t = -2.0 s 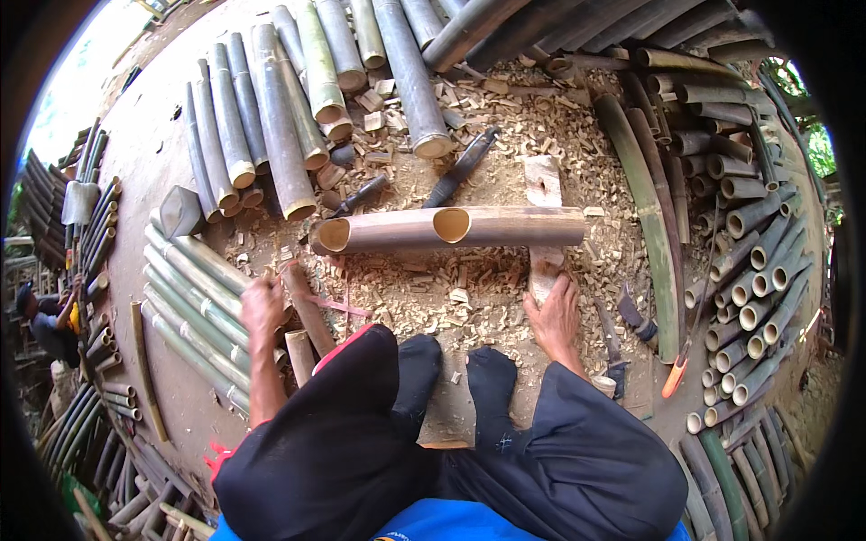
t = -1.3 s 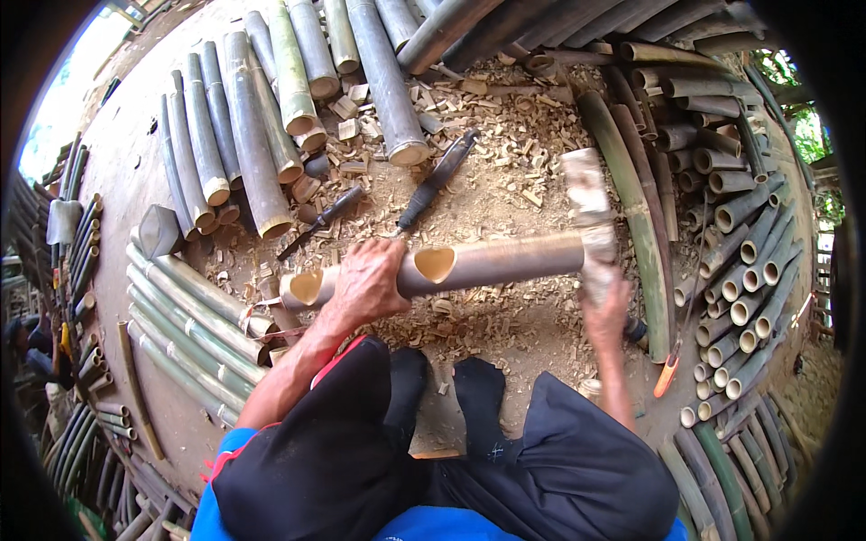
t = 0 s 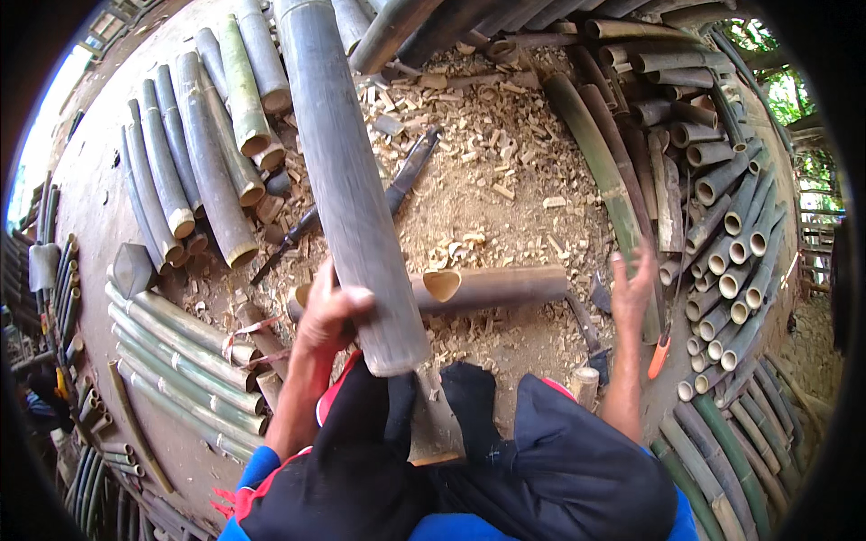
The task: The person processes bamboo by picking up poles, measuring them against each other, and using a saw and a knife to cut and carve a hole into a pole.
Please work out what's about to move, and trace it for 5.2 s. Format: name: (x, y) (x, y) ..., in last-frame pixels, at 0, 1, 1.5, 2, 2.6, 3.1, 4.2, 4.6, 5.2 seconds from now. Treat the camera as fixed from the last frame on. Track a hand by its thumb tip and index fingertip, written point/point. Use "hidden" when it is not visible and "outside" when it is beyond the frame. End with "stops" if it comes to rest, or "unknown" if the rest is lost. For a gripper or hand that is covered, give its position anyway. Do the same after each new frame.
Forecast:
brown bamboo tube with two carved holes: (430, 291) (436, 305) (440, 304) (433, 302) (448, 295) stops
dark grey bamboo pole: (345, 183) (447, 239) (436, 234) stops
long brown bamboo measuring slat: (267, 341) (267, 341) (267, 341) (267, 341) (267, 341) (298, 388) (160, 349) (194, 274) (217, 298)
low wooden stool with black strip: (436, 457) (436, 457) hidden hidden hidden hidden (430, 475) (419, 468) (416, 471)
left hand: (361, 276)/(375, 228) (405, 276)/(415, 206) (415, 342)/(409, 324) (222, 318)/(213, 304) (318, 392)/(297, 386) (327, 393)/(292, 375) (177, 321)/(144, 311) (215, 285)/(180, 258) (231, 290)/(207, 274)
right hand: (615, 250)/(637, 238) (546, 292)/(536, 288) (565, 278)/(576, 266) (535, 309)/(535, 283) (655, 397)/(654, 371) (675, 377)/(669, 357) (452, 482)/(461, 473) (454, 484)/(470, 447) (451, 500)/(464, 469)

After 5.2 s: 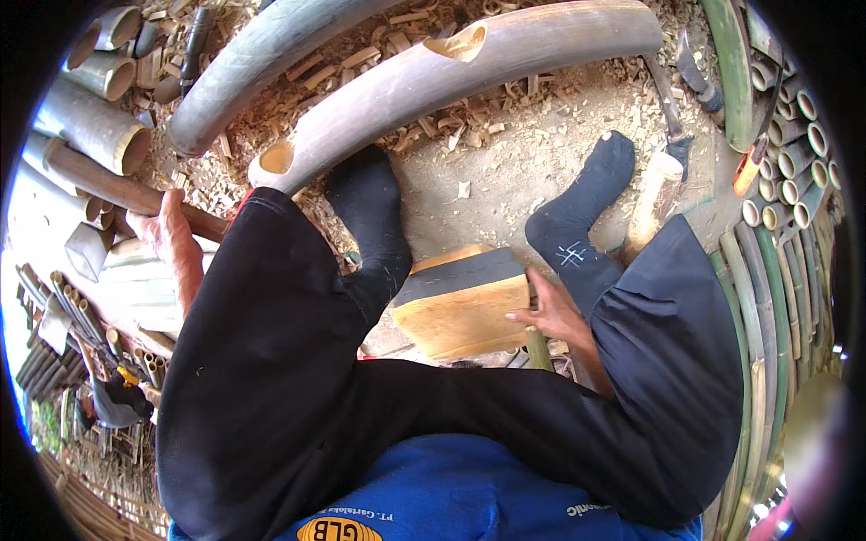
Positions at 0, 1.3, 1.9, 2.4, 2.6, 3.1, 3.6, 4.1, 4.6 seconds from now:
long brown bamboo measuring slat: (162, 207) hidden outside outside outside outside outside outside hidden

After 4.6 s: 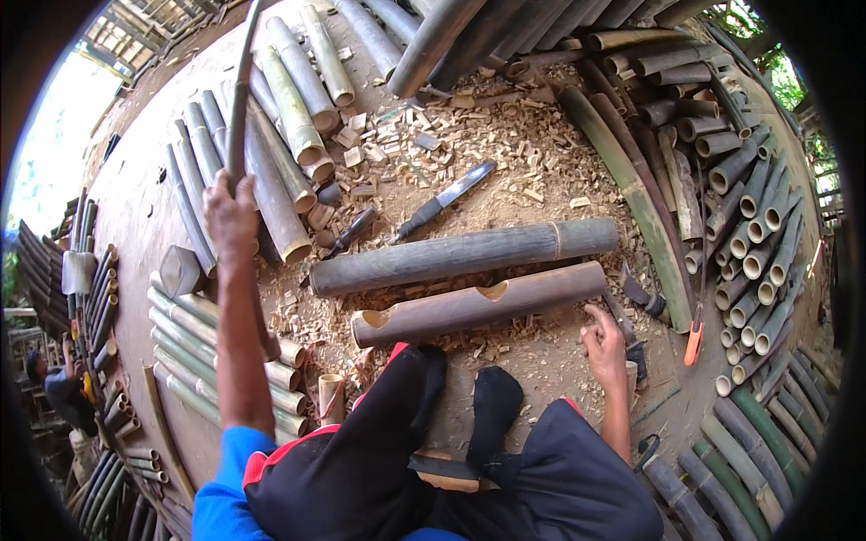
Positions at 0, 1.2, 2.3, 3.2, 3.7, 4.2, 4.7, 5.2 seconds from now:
brown bamboo tube with two carved holes: (480, 304) (477, 326) (462, 319) stops
dark grey bamboo pole: (467, 252) (431, 287) (434, 278) stops
long brown bamboo measuring slat: (235, 169) (211, 196) stops
short curved carving knife with wrapped handle: (644, 296) (644, 296) (644, 296) (644, 296) (640, 299) (600, 306) stops
left hand: (252, 177)/(232, 174) (412, 303)/(418, 259) (453, 299)/(436, 259) (436, 346)/(436, 262) stops
right hand: (584, 328)/(588, 306) (582, 333)/(584, 315) (566, 307)/(576, 291) (573, 306)/(580, 287) (643, 307)/(645, 288) (589, 296)/(590, 283) (579, 301)/(582, 289) (588, 293)/(588, 288)

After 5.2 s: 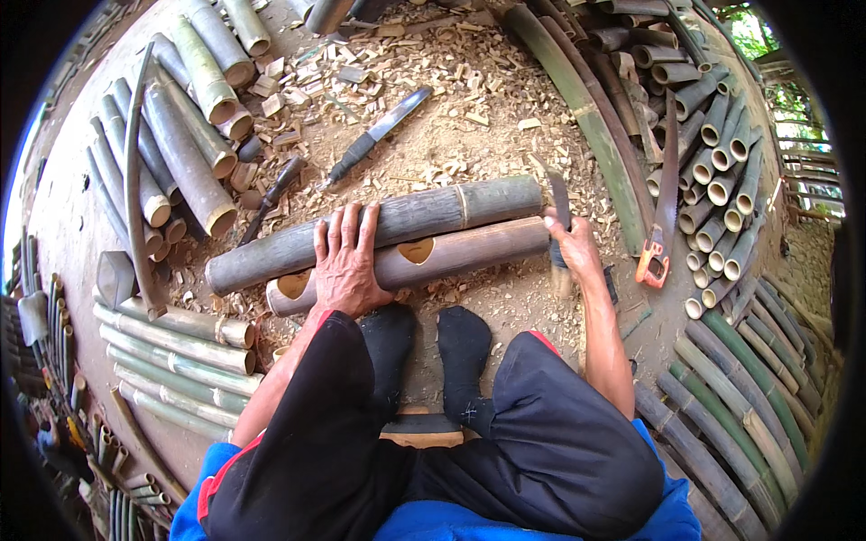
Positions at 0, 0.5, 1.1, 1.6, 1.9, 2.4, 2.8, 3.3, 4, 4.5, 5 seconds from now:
brown bamboo tube with two carved holes: (410, 261) (388, 268) (378, 272) (388, 270) (388, 269) (390, 272) (385, 286) (338, 295) stops
dark grey bamboo pole: (379, 223) (363, 228) (360, 231) (365, 227) (363, 227) (364, 227) (359, 224) (343, 230) stops
short curved carving knife with wrapped handle: (560, 227) (422, 293) (425, 287) (456, 294) (460, 284) (457, 279) (551, 263) (342, 308) (346, 304) (339, 311) (318, 311)
left hand: (388, 294)/(368, 205) (392, 292)/(362, 206) (391, 290)/(365, 206) (390, 289)/(364, 204) (389, 290)/(361, 204) (388, 290)/(364, 204) (362, 293)/(336, 208) (293, 311)/(254, 237) (298, 312)/(258, 238) stops
right hand: (545, 218)/(544, 214) (424, 301)/(423, 287) (426, 298)/(427, 288) (447, 292)/(450, 288) (458, 288)/(461, 278) (456, 280)/(462, 279) (539, 246)/(542, 253) (346, 310)/(354, 304) (346, 309)/(351, 299) (336, 314)/(344, 308) (316, 312)/(326, 304)

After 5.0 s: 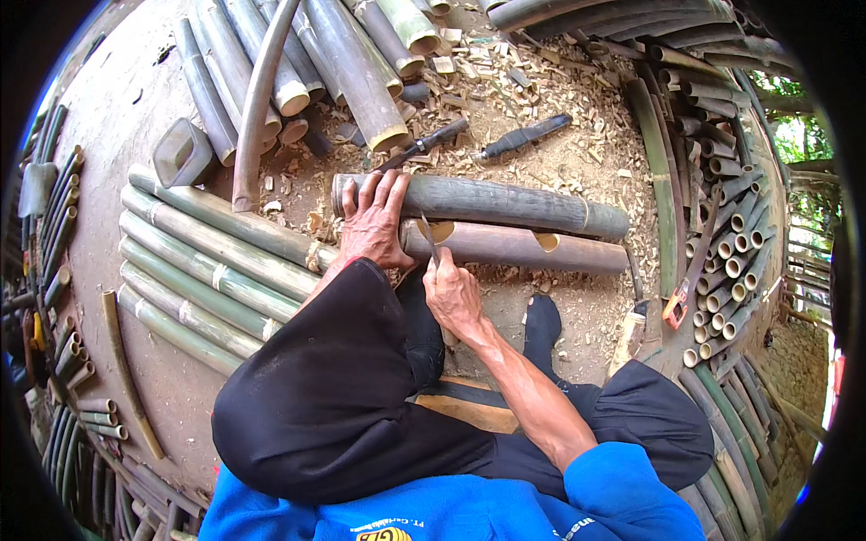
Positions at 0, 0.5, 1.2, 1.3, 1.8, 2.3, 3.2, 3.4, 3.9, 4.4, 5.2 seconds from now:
brown bamboo tube with two carved holes: (518, 246) (518, 246) (544, 246) (545, 246) (561, 250) (697, 189) (693, 122) stops
dark grey bamboo pole: (484, 202) (481, 196) (507, 204) (507, 204) (507, 204) (507, 204) (488, 214) (496, 150) (532, 191) (532, 200) (477, 222)
pale wooden support block: (694, 189) (694, 189) (694, 189) (694, 189) (694, 189) (694, 189) (694, 189) (694, 189) (694, 189) (697, 179) (572, 212)
short curved carving knife with wrapped handle: (437, 264) (582, 207) (585, 324) (584, 322) (596, 314) (611, 304) stops
left hand: (410, 258)/(405, 174) (406, 255)/(405, 170) (450, 283)/(467, 230) (463, 284)/(474, 227) (498, 244)/(528, 208) (533, 313)/(534, 294) (491, 260)/(497, 230) (572, 229)/(557, 179) (561, 227)/(541, 218) (563, 240)/(540, 222) (456, 240)/(470, 189)
right hand: (431, 264)/(440, 261) (571, 180)/(561, 193) (578, 328)/(590, 327) (575, 333)/(597, 324) (598, 309)/(620, 264) (669, 221)/(667, 226) (597, 283)/(611, 242) (568, 304)/(578, 257) (676, 181)/(700, 182) (687, 203)/(703, 203) (558, 270)/(583, 251)

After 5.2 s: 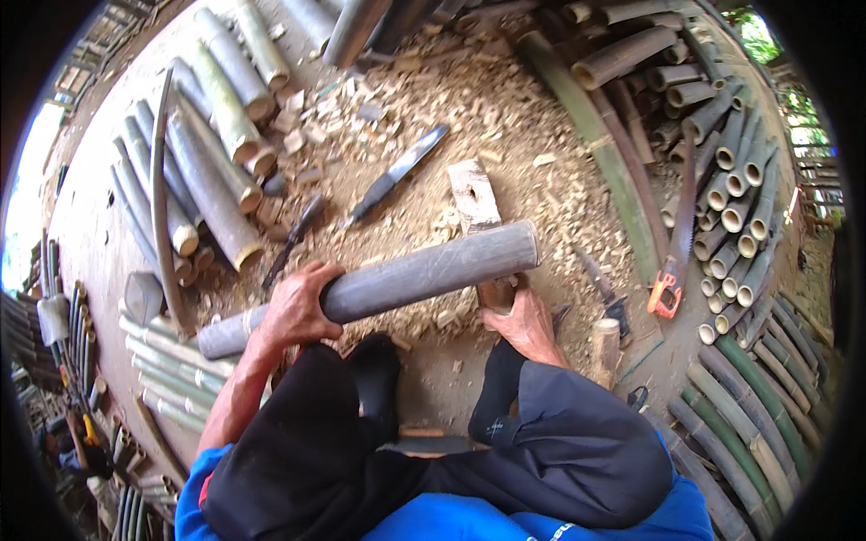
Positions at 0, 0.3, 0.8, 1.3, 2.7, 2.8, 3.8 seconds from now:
dark grey bamboo pole: (372, 289) (356, 297) (354, 293) (354, 293) (340, 294) stops
pale wooden support block: (483, 237) (461, 269) (458, 276) stops
dark machete with black handle: (605, 293) (605, 293) (601, 285) (604, 286) (466, 252) (461, 251) (479, 252)
long shiny knife with black wrapped handle: (398, 174) (398, 174) (398, 174) (403, 169) (370, 162) stops
narrow black chisel-like knife: (294, 239) (294, 239) (305, 217) (298, 186) stops
left hand: (335, 326)/(340, 270) (312, 325)/(325, 278) (309, 226)/(303, 202) (381, 205)/(370, 177) (367, 316)/(362, 279) (368, 316)/(362, 280) (373, 306)/(367, 275)
right hand: (482, 307)/(518, 270) (455, 345)/(488, 307) (614, 311)/(626, 301) (610, 314)/(623, 303) (496, 310)/(506, 288) (496, 311)/(508, 286) (497, 316)/(513, 292)

